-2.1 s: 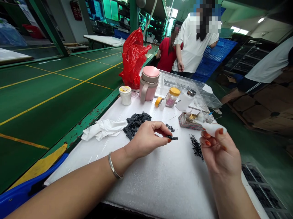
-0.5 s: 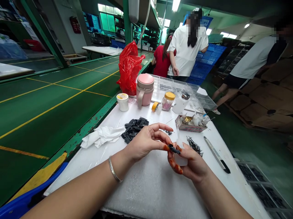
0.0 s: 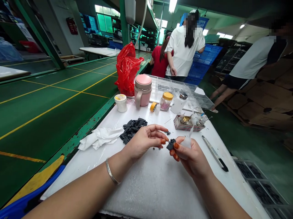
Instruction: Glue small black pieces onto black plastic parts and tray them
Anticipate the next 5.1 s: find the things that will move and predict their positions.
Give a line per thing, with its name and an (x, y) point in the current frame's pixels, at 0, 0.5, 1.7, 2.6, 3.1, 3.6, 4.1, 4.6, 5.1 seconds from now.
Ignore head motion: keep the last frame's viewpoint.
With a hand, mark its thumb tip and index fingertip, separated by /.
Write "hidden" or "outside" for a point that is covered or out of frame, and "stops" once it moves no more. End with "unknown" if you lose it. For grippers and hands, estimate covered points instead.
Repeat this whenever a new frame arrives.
white glue bottle: (186, 143) (187, 146) (188, 145) (191, 143) (188, 150) (186, 149) (186, 146) (187, 148) (187, 148)
black plastic part: (171, 145) (171, 141) (171, 142) (174, 141) (169, 148) (167, 152) (168, 149) (169, 152) (169, 152)
small round black piece: (154, 148) hidden hidden hidden (165, 142) hidden hidden hidden hidden
left hand: (168, 141)/(168, 132) (171, 145)/(167, 143) (168, 140)/(168, 143) (156, 146)/(159, 147) (167, 143)/(164, 141) (168, 147)/(169, 147) (173, 144)/(172, 147) (174, 148)/(170, 146) (173, 147)/(170, 147)
right hand: (173, 144)/(174, 151) (171, 143)/(171, 148) (173, 143)/(174, 149) (176, 140)/(175, 147) (171, 149)/(171, 156) (172, 151)/(171, 156) (172, 147)/(169, 152) (173, 151)/(171, 156) (172, 151)/(171, 156)

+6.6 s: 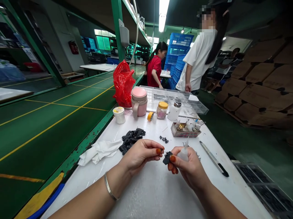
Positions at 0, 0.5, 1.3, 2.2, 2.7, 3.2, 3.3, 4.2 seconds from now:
white glue bottle: (184, 153) (182, 155) (183, 161) (182, 165) stops
left hand: (164, 151)/(163, 149) (165, 153)/(164, 151) (166, 152)/(165, 154) (166, 153)/(166, 155) (166, 154)/(166, 155) (165, 156)/(166, 158) (164, 156)/(166, 158) (167, 153)/(164, 155)
right hand: (168, 157)/(170, 163) (167, 158)/(170, 165) (166, 160)/(170, 169) (169, 163)/(172, 170) (168, 162)/(172, 169) (165, 161)/(171, 172) stops

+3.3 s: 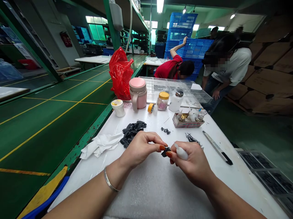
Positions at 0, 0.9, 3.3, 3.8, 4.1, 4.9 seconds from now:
white glue bottle: (181, 153) (183, 154) outside (286, 218) outside (182, 136)
right hand: (167, 152)/(173, 162) (167, 152)/(173, 162) outside (280, 217)/(282, 217) outside (173, 139)/(172, 139)

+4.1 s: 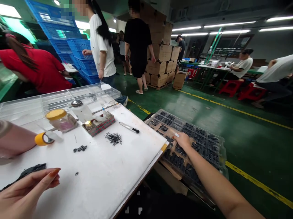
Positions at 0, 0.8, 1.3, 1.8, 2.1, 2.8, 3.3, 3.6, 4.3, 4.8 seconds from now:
white glue bottle: (177, 135) (80, 153) (88, 139) (105, 138) (106, 141) (83, 145) (70, 163) (69, 166) (65, 163) (65, 173)
black plastic part: hidden hidden hidden (27, 189) outside (36, 184) (35, 186) (35, 179) (47, 178) (51, 179)
right hand: (174, 135)/(175, 134) (70, 165)/(73, 164) (79, 148)/(83, 147) (107, 143)/(108, 144) (110, 144)/(110, 146) (69, 159)/(74, 159) (53, 179)/(58, 180) (51, 180)/(47, 179) (48, 178)/(53, 170) (60, 176)/(53, 177)

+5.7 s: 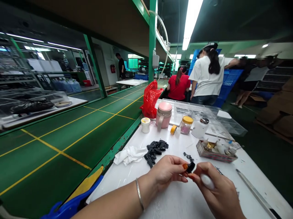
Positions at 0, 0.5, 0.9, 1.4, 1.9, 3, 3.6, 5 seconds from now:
white glue bottle: (207, 181) (207, 176) (216, 169) (225, 170) (227, 171) (226, 172) (227, 173) (234, 172)
left hand: (192, 168)/(191, 169) (195, 169)/(192, 169) (193, 163)/(191, 164) (190, 165)/(191, 162) (191, 169)/(192, 167) stops
right hand: (194, 175)/(197, 177) (191, 173)/(196, 176) (201, 166)/(205, 167) (215, 168)/(221, 163) (218, 171)/(218, 165) (217, 172)/(219, 168) (218, 173)/(219, 170) (227, 171)/(225, 165)

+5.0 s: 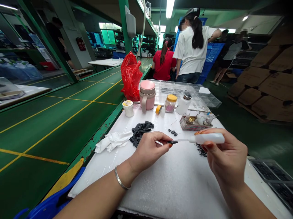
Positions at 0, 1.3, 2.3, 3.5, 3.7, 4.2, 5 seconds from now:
white glue bottle: (209, 139) (186, 154) (193, 147) (195, 148) (195, 150) (192, 153) (190, 152)
black plastic part: (172, 142) (174, 142) (179, 137) (178, 140) (177, 141) (175, 144) (175, 144)
small round black piece: (168, 149) (168, 149) (168, 149) (167, 140) (167, 142) (170, 144) (171, 144)
left hand: (172, 145)/(174, 143) (176, 148)/(172, 145) (173, 144)/(171, 137) (167, 139)/(162, 137) (169, 141)/(166, 138) (171, 143)/(168, 140) (173, 144)/(169, 141)
right hand: (203, 139)/(202, 134) (176, 152)/(176, 151) (181, 142)/(182, 145) (181, 144)/(183, 151) (180, 146)/(182, 153) (179, 149)/(181, 155) (181, 149)/(182, 156)

